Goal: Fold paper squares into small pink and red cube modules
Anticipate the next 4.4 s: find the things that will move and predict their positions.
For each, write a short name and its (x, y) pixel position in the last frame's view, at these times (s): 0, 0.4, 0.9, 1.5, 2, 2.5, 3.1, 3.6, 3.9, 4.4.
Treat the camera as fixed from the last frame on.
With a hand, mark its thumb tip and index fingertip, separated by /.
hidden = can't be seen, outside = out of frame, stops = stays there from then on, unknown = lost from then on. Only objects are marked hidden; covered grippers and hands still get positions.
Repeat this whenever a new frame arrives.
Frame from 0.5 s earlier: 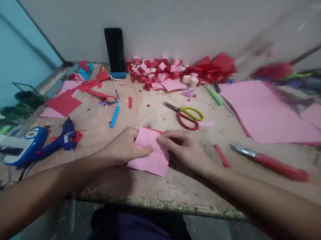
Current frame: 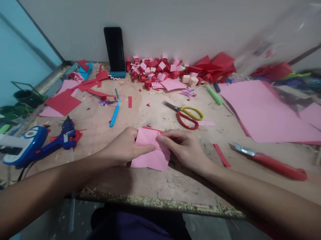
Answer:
pink paper square: (150, 149) (150, 146) (147, 142) (147, 142) (149, 150) (148, 156) (145, 130) (147, 135) (149, 140) (150, 141)
left hand: (156, 147)/(157, 146) (154, 143)/(158, 143) (152, 140)/(155, 138) (153, 139)/(155, 139) (154, 150)/(153, 152) (151, 153)/(153, 153) (150, 126)/(150, 121) (153, 131)/(153, 127) (157, 138)/(158, 137) (157, 143)/(159, 143)
right hand: (157, 136)/(158, 145) (158, 139)/(158, 148) (157, 138)/(158, 146) (157, 139)/(159, 149) (158, 141)/(158, 151) (157, 138)/(161, 149) (168, 145)/(156, 135) (158, 144)/(156, 143) (155, 146)/(157, 146) (154, 147)/(161, 150)

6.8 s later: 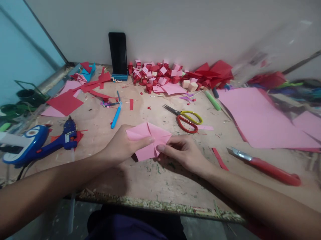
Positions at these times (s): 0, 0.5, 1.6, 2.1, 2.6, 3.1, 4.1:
pink paper square: (148, 140) (149, 141) (149, 142) (147, 140) (146, 138) (151, 151) (158, 162)
left hand: (155, 139)/(152, 141) (153, 136)/(152, 138) (158, 142)/(158, 137) (153, 136)/(150, 137) (151, 133)/(148, 132) (151, 126)/(156, 133) (157, 149)/(157, 153)
right hand: (155, 147)/(157, 156) (157, 144)/(161, 156) (158, 141)/(162, 153) (154, 148)/(155, 158) (153, 148)/(155, 158) (160, 142)/(165, 153) (159, 144)/(157, 153)

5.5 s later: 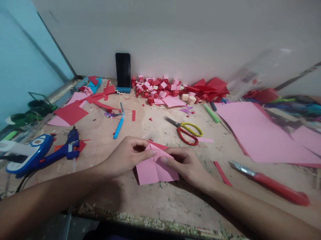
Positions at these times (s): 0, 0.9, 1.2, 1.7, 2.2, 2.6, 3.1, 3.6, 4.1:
pink paper square: (156, 165) (160, 166) (160, 167) (163, 171) (165, 164) (163, 175) (159, 179) (159, 176) (157, 171)
left hand: (158, 152)/(153, 158) (157, 155)/(153, 165) (158, 155)/(155, 166) (158, 154)/(157, 163) (158, 154)/(154, 163) (158, 154)/(157, 160) (160, 157)/(159, 161) (157, 153)/(156, 158) (158, 160)/(154, 165)
right hand: (159, 157)/(160, 166) (159, 154)/(170, 168) (158, 152)/(162, 165) (160, 152)/(163, 166) (167, 143)/(165, 159) (159, 153)/(171, 170) (155, 161)/(171, 175) (157, 156)/(168, 171) (157, 155)/(159, 166)

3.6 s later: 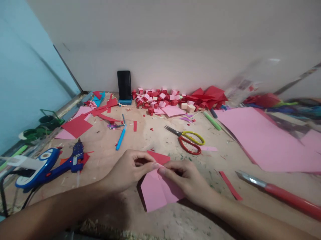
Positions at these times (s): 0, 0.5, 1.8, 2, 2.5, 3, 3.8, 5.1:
pink paper square: (160, 188) (159, 183) (153, 161) (153, 161) (154, 163) (153, 166) (157, 171) (155, 174)
left hand: (158, 164)/(158, 169) (160, 170)/(156, 176) (148, 151)/(148, 153) (148, 150)/(149, 151) (150, 152)/(150, 154) (154, 158)/(155, 158) (159, 168)/(160, 169) (157, 172)/(156, 176)
right hand: (158, 166)/(170, 182) (158, 166)/(161, 177) (173, 162)/(178, 173) (178, 156)/(176, 168) (175, 159)/(173, 165) (163, 166)/(159, 166) (159, 165)/(163, 174) (162, 166)/(165, 176)

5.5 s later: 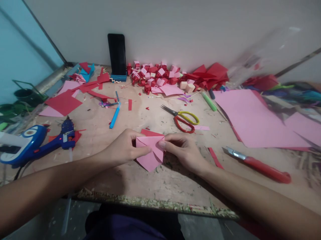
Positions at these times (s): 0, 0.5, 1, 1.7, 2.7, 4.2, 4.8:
pink paper square: (150, 151) (150, 153) (150, 154) (149, 147) (151, 145) (152, 136) (152, 140)
left hand: (152, 150)/(151, 154) (152, 152)/(150, 153) (151, 153)/(149, 155) (150, 145)/(149, 149) (154, 144)/(151, 146) (152, 134)/(149, 140) (154, 141)/(153, 146)
right hand: (156, 142)/(161, 150) (158, 140)/(160, 149) (160, 139)/(165, 152) (155, 143)/(168, 160) (157, 140)/(164, 154) (164, 147)/(153, 136) (154, 145)/(158, 150)

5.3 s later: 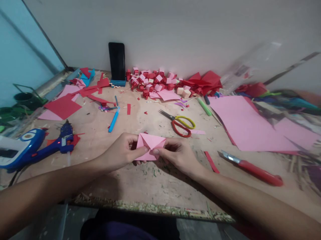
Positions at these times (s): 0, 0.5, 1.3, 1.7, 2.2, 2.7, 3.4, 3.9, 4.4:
left hand: (152, 149)/(150, 155) (150, 144)/(152, 148) (150, 145)/(150, 147) (152, 150)/(152, 152) (150, 149)/(152, 149) (150, 150)/(151, 152) (149, 142)/(150, 143) (151, 141)/(149, 145) (151, 140)/(149, 141)
right hand: (151, 150)/(158, 155) (150, 151)/(158, 157) (149, 151)/(155, 156) (149, 152)/(155, 155) (155, 143)/(163, 157) (156, 143)/(161, 155) (150, 155)/(153, 162) (150, 152)/(152, 162) (152, 150)/(154, 154)

